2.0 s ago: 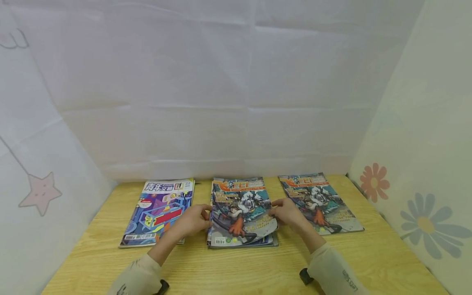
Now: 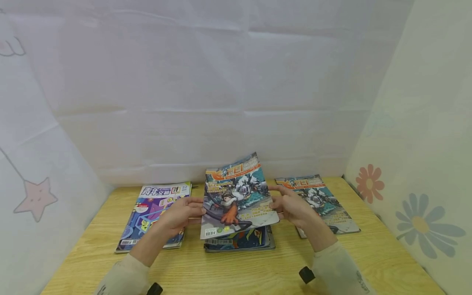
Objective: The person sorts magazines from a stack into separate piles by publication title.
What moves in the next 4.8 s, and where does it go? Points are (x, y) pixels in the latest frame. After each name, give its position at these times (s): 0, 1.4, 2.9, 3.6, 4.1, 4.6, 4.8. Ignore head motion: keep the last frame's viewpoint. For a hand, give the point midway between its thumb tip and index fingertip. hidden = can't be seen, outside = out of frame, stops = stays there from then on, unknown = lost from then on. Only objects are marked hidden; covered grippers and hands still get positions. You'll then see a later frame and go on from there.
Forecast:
orange-titled comic magazine: (238, 199) (288, 213) (313, 206) stops
left hand: (198, 205) (249, 217) (282, 208) (284, 208) (285, 207) (268, 204) (259, 206)
right hand: (263, 194) (310, 209) (338, 207) (339, 205) (330, 197) (307, 193) (296, 195)

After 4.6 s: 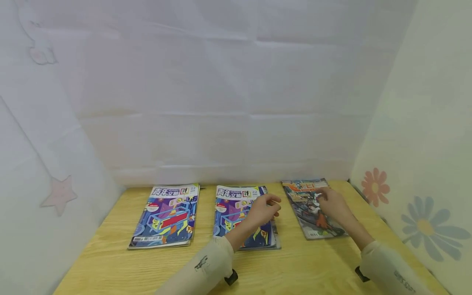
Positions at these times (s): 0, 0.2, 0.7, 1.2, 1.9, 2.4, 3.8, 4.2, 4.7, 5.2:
purple illustrated magazine: (240, 215) (240, 215) (240, 215) (240, 215) (242, 214) (245, 213) (246, 207) (248, 197) (247, 191) (235, 194)
left hand: (275, 204) (266, 207) (240, 209) (215, 205) (213, 219) (215, 211) (223, 200) (226, 195) (219, 194) (205, 196)
right hand: (312, 195) (302, 197) (276, 203) (265, 208) (263, 218) (263, 221) (262, 215) (260, 200) (266, 193) (258, 195)

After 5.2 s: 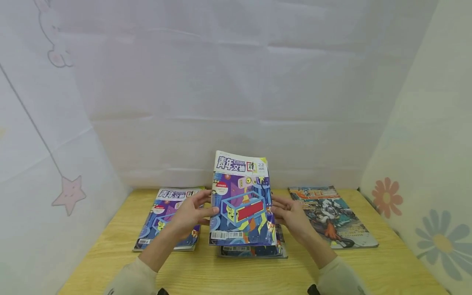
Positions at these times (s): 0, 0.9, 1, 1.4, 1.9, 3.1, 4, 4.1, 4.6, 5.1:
purple illustrated magazine: (242, 199) (211, 208) (208, 210) (192, 212) (175, 219) (172, 218) stops
left hand: (211, 200) (181, 208) (178, 209) (163, 211) (146, 219) (140, 216) (174, 213) (178, 216) (202, 223) (213, 220)
right hand: (265, 201) (234, 211) (230, 212) (215, 213) (197, 218) (198, 210) (229, 207) (233, 208) (254, 210) (261, 207)

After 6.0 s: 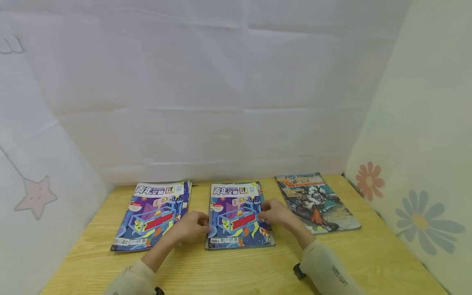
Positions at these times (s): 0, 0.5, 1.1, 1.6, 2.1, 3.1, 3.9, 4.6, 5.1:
purple illustrated magazine: (237, 215) (238, 215) (238, 211) (235, 202) (224, 196) (169, 212) (153, 217) stops
left hand: (204, 224) (207, 220) (208, 209) (204, 202) (191, 201) (135, 217) (118, 222) (119, 217) (119, 218)
right hand: (253, 211) (252, 214) (253, 212) (251, 202) (245, 194) (193, 208) (176, 212) stops

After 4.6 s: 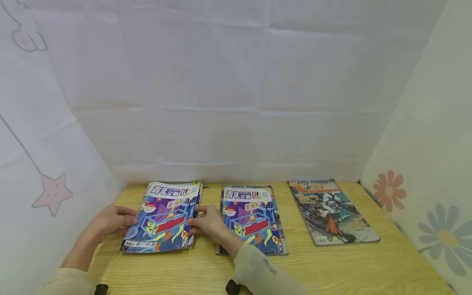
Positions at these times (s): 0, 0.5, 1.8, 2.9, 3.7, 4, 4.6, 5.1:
purple illustrated magazine: (164, 216) (163, 216) (172, 224) stops
purple illustrated magazine: (250, 220) (250, 220) (250, 220) (250, 220) (249, 221) (244, 221) (240, 217) (232, 203)
left hand: (130, 216) (131, 217) (158, 206) (212, 223) (213, 224) (213, 224) (213, 218) (204, 205)
right hand: (185, 215) (186, 215) (205, 207) (254, 219) (266, 222) (261, 224) (258, 221) (255, 208)

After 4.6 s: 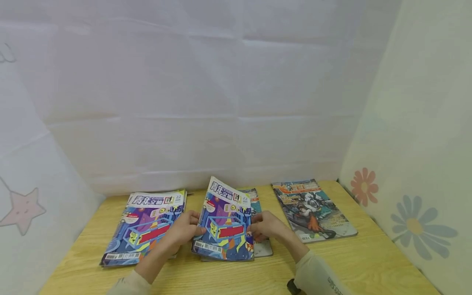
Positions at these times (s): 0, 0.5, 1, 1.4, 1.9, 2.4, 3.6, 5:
purple illustrated magazine: (225, 221) (216, 207) (201, 210) (185, 220) (164, 224) (151, 225) (147, 226) hidden
left hand: (198, 224) (188, 211) (169, 215) (153, 220) (132, 222) (119, 227) unknown
right hand: (243, 224) (240, 211) (222, 213) (207, 219) (189, 219) (177, 220) (172, 229) (248, 208)

